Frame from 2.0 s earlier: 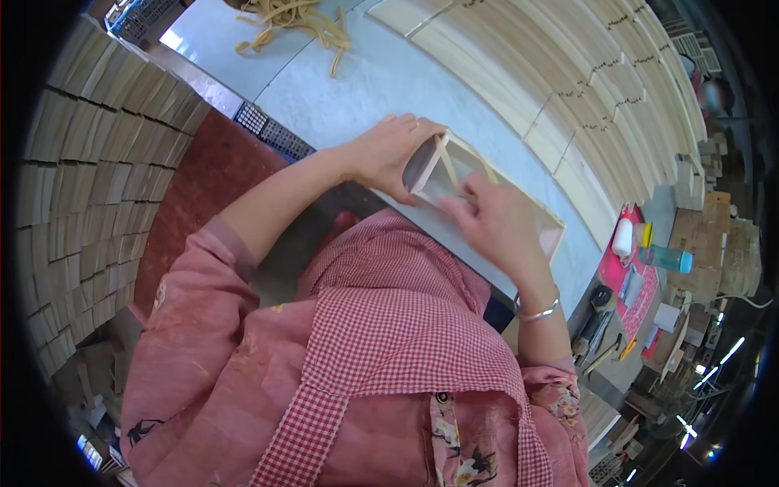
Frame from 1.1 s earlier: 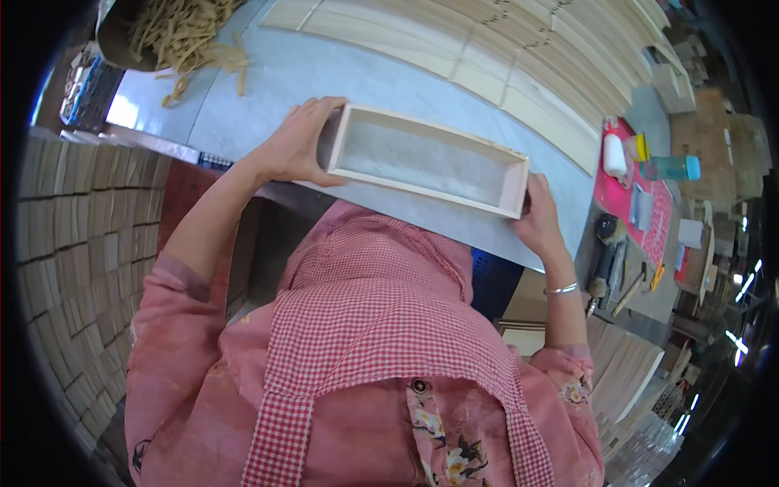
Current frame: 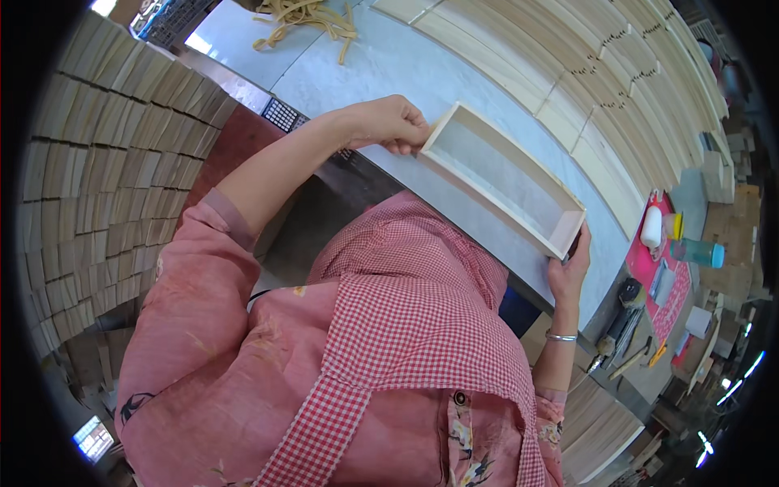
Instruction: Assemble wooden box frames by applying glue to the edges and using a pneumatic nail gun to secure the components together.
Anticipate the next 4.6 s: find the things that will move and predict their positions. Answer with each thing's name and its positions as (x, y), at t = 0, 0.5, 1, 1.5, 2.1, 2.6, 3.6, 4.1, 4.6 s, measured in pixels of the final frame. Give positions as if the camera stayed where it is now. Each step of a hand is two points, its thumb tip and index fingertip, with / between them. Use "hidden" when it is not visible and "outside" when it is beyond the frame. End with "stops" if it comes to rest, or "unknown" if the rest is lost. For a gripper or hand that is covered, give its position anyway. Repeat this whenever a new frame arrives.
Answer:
rectangular wooden box frame: (502, 180) (491, 179) (476, 183) (461, 184) (500, 176) stops
white glue bottle with red nozzle: (652, 226) (652, 226) (652, 226) (654, 224) (637, 226) (604, 214) (618, 195) (590, 195) (560, 192)
crumpled pink rag: (661, 242) (661, 242) (661, 242) (661, 242) (661, 242) (647, 232) (645, 246) (646, 252) (646, 252)
left hand: (419, 144)/(421, 144) (405, 145)/(416, 129) (396, 151)/(407, 132) (386, 156)/(402, 136) (597, 218)/(608, 173) (618, 234)/(603, 219) (630, 219)/(624, 196) (601, 206)/(605, 174) (414, 175)/(380, 190)
right hand: (557, 254)/(577, 216) (567, 243)/(577, 228) (542, 259)/(548, 250) (645, 228)/(659, 231) (634, 228)/(643, 223) (643, 234)/(651, 234) (644, 234)/(655, 231) (601, 226)/(596, 200) (571, 204)/(595, 178)

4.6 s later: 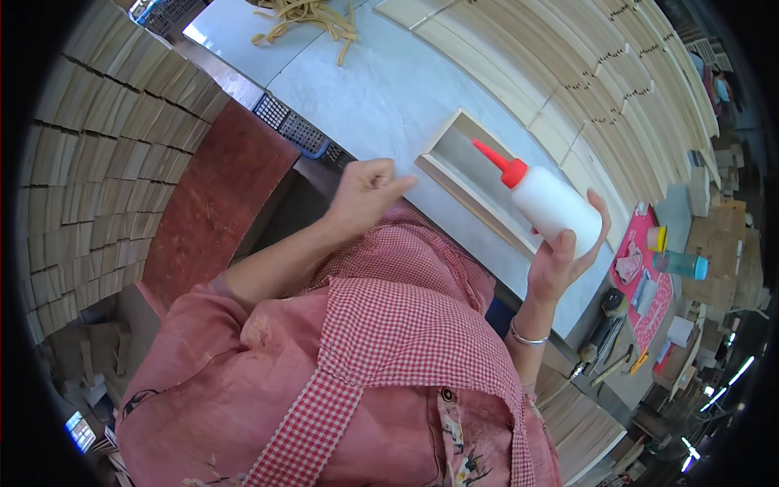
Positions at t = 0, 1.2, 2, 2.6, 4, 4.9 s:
white glue bottle with red nozzle: (550, 205) (511, 166) (547, 197) (575, 246) (562, 301) (490, 204)
left hand: (407, 181)/(373, 195) (363, 105)/(344, 116) (363, 101)/(348, 110) (362, 98)/(345, 107) (353, 94)/(348, 95) (354, 96)/(356, 90)
right hand: (561, 216)/(584, 192) (502, 172)/(545, 152) (541, 199)/(579, 192) (574, 249)/(605, 249) (563, 310)/(587, 301) (489, 215)/(529, 195)

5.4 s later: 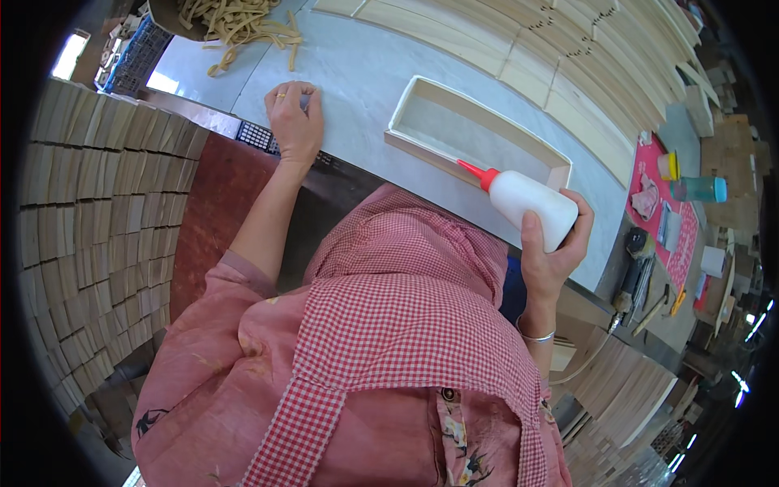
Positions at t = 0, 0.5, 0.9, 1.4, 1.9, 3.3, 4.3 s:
white glue bottle with red nozzle: (529, 207) (572, 248) (593, 269) (639, 249) (647, 163) stops
thin flat wooden panel: hidden hidden hidden hidden hidden (542, 348) (629, 220)
left hand: (315, 96)/(314, 92) (312, 94)/(309, 91) (309, 94)/(305, 91) (301, 99)/(301, 96) (279, 95)/(282, 90) (278, 76)/(276, 69) (291, 96)/(280, 121)
right hand: (525, 216)/(562, 192) (568, 253)/(601, 238) (590, 275)/(618, 265) (630, 255)/(640, 262) (638, 166)/(647, 175) (536, 329)/(521, 347) (599, 298)/(636, 290)

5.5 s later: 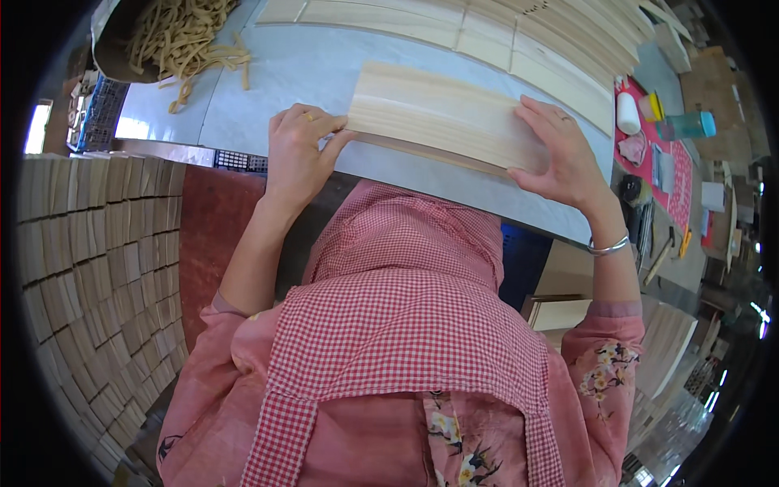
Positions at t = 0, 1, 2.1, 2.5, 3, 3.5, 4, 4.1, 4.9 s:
thin flat wooden panel: (444, 116) (457, 122) (474, 128) (461, 124) (456, 124) (459, 130) (453, 133) stops
yellow pneumatic nail gun: (632, 205) (632, 205) (632, 205) (632, 205) (632, 205) (632, 205) (651, 210) (650, 215) (605, 225)
left hand: (348, 134)/(344, 123) (341, 136)/(341, 123) (326, 147)/(322, 136) (506, 175)/(516, 141) (510, 176)/(516, 145) (512, 173)/(515, 143) (524, 170)/(520, 141) (524, 169)/(520, 140) (527, 170)/(529, 134)
right hand: (519, 168)/(520, 113) (549, 186)/(556, 169) (550, 184)/(551, 181) (540, 133)/(544, 133) (534, 135)/(539, 135) (625, 229)/(645, 222) (640, 219)/(642, 228) (634, 225)/(635, 236) (585, 247)/(587, 248)

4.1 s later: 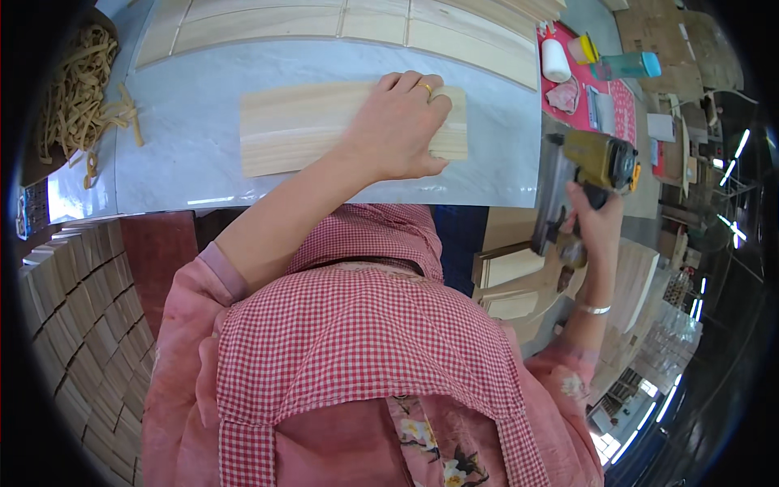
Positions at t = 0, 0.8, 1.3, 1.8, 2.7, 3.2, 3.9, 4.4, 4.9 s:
rectangular wooden box frame: (353, 131) (353, 131) (353, 131) (353, 131) (353, 131) (350, 127) (418, 115) stops
thin flat wooden panel: (353, 127) (354, 127) (353, 127) (353, 127) (353, 126) (338, 122) (408, 113) (406, 113) (390, 114)
yellow pneumatic nail gun: (590, 174) (535, 203) (537, 168) (538, 162) (537, 112) (561, 146) (546, 164) (534, 177) (453, 193)
left hand: (438, 149)/(428, 121) (442, 149)/(438, 112) (443, 151)/(437, 115) (443, 152)/(438, 114) (441, 158)/(440, 111) (272, 169)/(269, 127) (354, 145)/(352, 113) (348, 149)/(345, 113) (344, 159)/(334, 117)
right hand: (572, 187)/(575, 196) (515, 229)/(518, 228) (517, 195)/(520, 197) (517, 191)/(519, 195) (524, 141)/(526, 149) (544, 175)/(548, 176) unknown

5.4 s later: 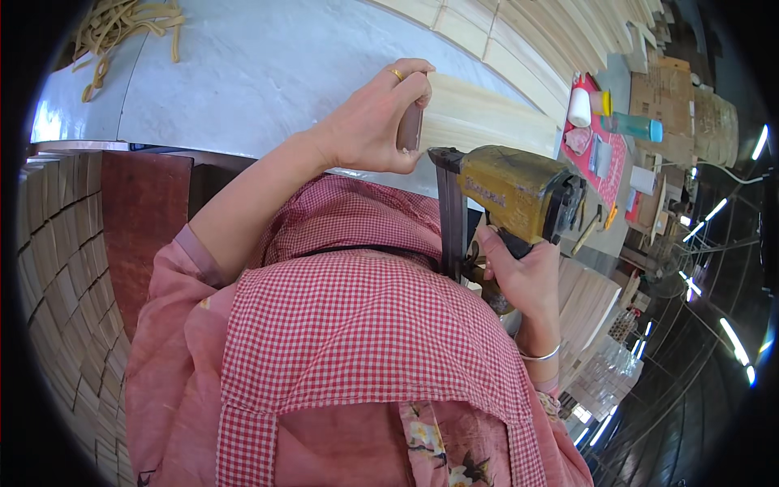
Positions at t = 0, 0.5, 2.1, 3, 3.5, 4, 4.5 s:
rectangular wooden box frame: (482, 124) (481, 126) (481, 126) (481, 126) (486, 129) (331, 29) (278, 23)
thin flat wooden panel: (489, 121) (482, 101) (482, 101) (495, 123) (498, 123) (301, 18) (283, 26)
yellow pneumatic nail gun: (508, 203) (515, 162) (583, 128) (571, 132) (585, 141) (580, 192) (565, 182)
left hand: (409, 149)/(418, 105) (338, 96)/(320, 107) (424, 137)/(413, 107) (464, 155)/(475, 118) (465, 154)/(476, 117) (296, 54)/(311, 52) (206, 109)/(203, 77)
right hand: (486, 230)/(494, 218) (493, 202)/(497, 187) (566, 153)/(570, 153) (560, 157)/(561, 161) (570, 159)/(571, 163) (567, 206)/(582, 199) (561, 194)/(575, 192)

